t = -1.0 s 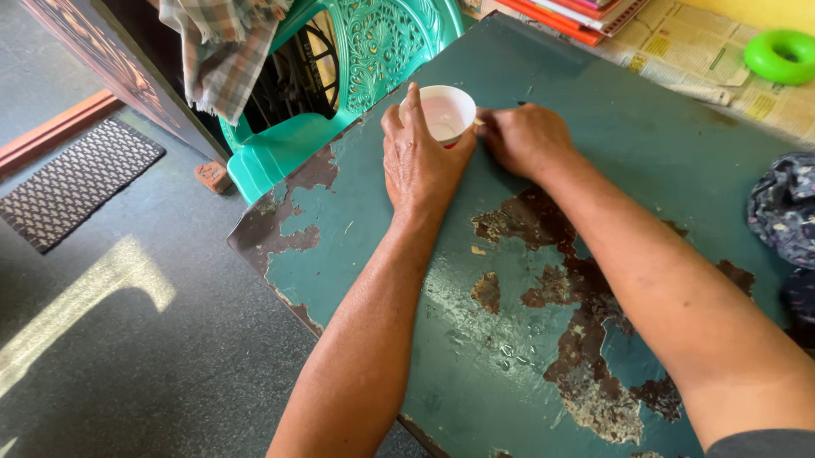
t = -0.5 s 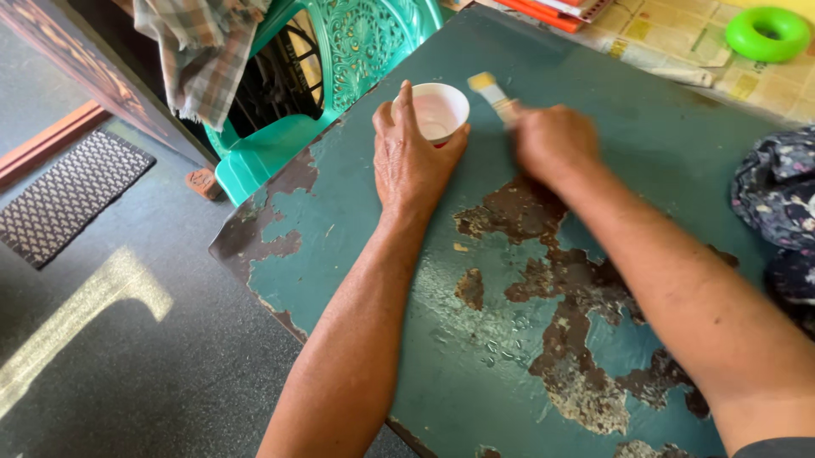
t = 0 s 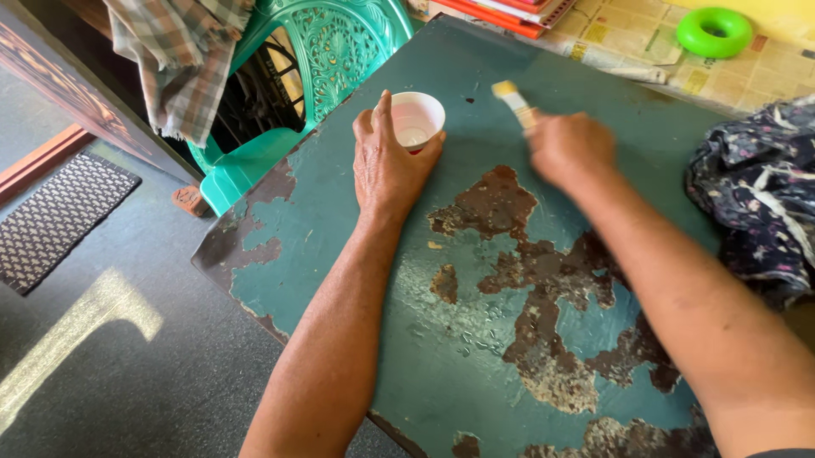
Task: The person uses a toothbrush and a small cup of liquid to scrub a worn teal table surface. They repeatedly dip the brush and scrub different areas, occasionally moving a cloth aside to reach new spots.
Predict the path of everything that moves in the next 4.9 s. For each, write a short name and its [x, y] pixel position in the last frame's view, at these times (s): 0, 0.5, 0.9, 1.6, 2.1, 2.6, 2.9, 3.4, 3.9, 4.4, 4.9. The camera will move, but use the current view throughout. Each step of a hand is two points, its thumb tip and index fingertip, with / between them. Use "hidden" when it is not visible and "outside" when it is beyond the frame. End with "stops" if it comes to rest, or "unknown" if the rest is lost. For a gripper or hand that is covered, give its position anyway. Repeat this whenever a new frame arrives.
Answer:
small white cup: [414, 123] [436, 118] [452, 121] [473, 130] [478, 134] [484, 138] [486, 140] [485, 139] [473, 130] [469, 126] [465, 124]
yellow and white toothbrush: [525, 116] [572, 115] [641, 105] [562, 119] [563, 142] [585, 156] [683, 148] [668, 150] [567, 171] [509, 202] [501, 222]
dark floral cloth: [762, 197] [762, 197] [806, 190] [800, 199] [800, 199] [800, 199] outside outside [805, 214] stops
left hand: [443, 136]/[382, 89] [465, 134]/[404, 86] [480, 136]/[420, 90] [496, 153]/[447, 96] [500, 158]/[454, 97] [503, 164]/[463, 103] [504, 168]/[466, 103] [502, 167]/[465, 102] [495, 153]/[450, 99] [491, 147]/[443, 94] [488, 143]/[438, 93]
right hand: [536, 132]/[532, 122] [574, 135]/[579, 130] [630, 127]/[638, 129] [572, 147]/[573, 129] [579, 171]/[573, 152] [597, 184]/[597, 166] [680, 163]/[684, 166] [665, 171]/[672, 170] [585, 199]/[574, 182] [533, 224]/[520, 208] [516, 242]/[507, 221]

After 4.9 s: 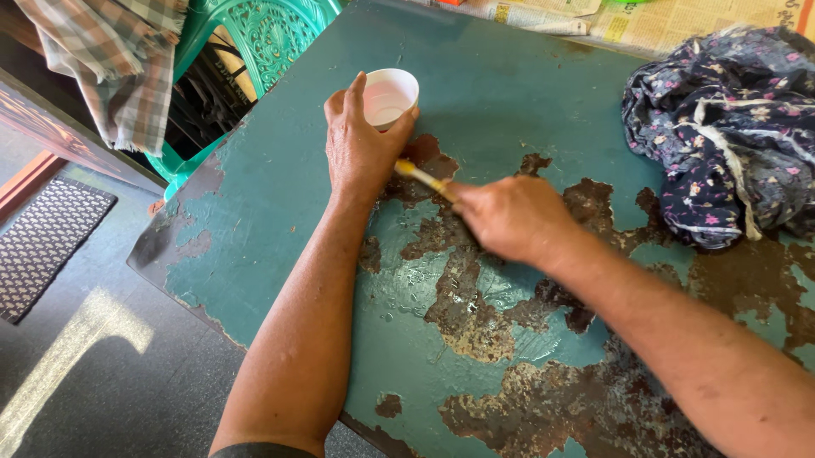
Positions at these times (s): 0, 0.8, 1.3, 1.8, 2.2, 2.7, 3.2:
small white cup: [388, 99] [381, 97] [383, 95] [391, 98] [405, 104] [406, 106] [455, 115]
yellow and white toothbrush: [441, 188] [504, 114] [505, 99] [530, 94] [504, 137] [510, 150] [526, 117]
left hand: [414, 114]/[357, 74] [410, 110]/[348, 73] [411, 109]/[350, 70] [417, 113]/[357, 71] [428, 123]/[373, 73] [429, 125]/[376, 76] [474, 143]/[432, 76]
right hand: [458, 205]/[446, 186] [520, 135]/[519, 118] [516, 118]/[516, 105] [530, 113]/[532, 99] [517, 161]/[508, 149] [525, 172]/[520, 159] [544, 141]/[536, 124]

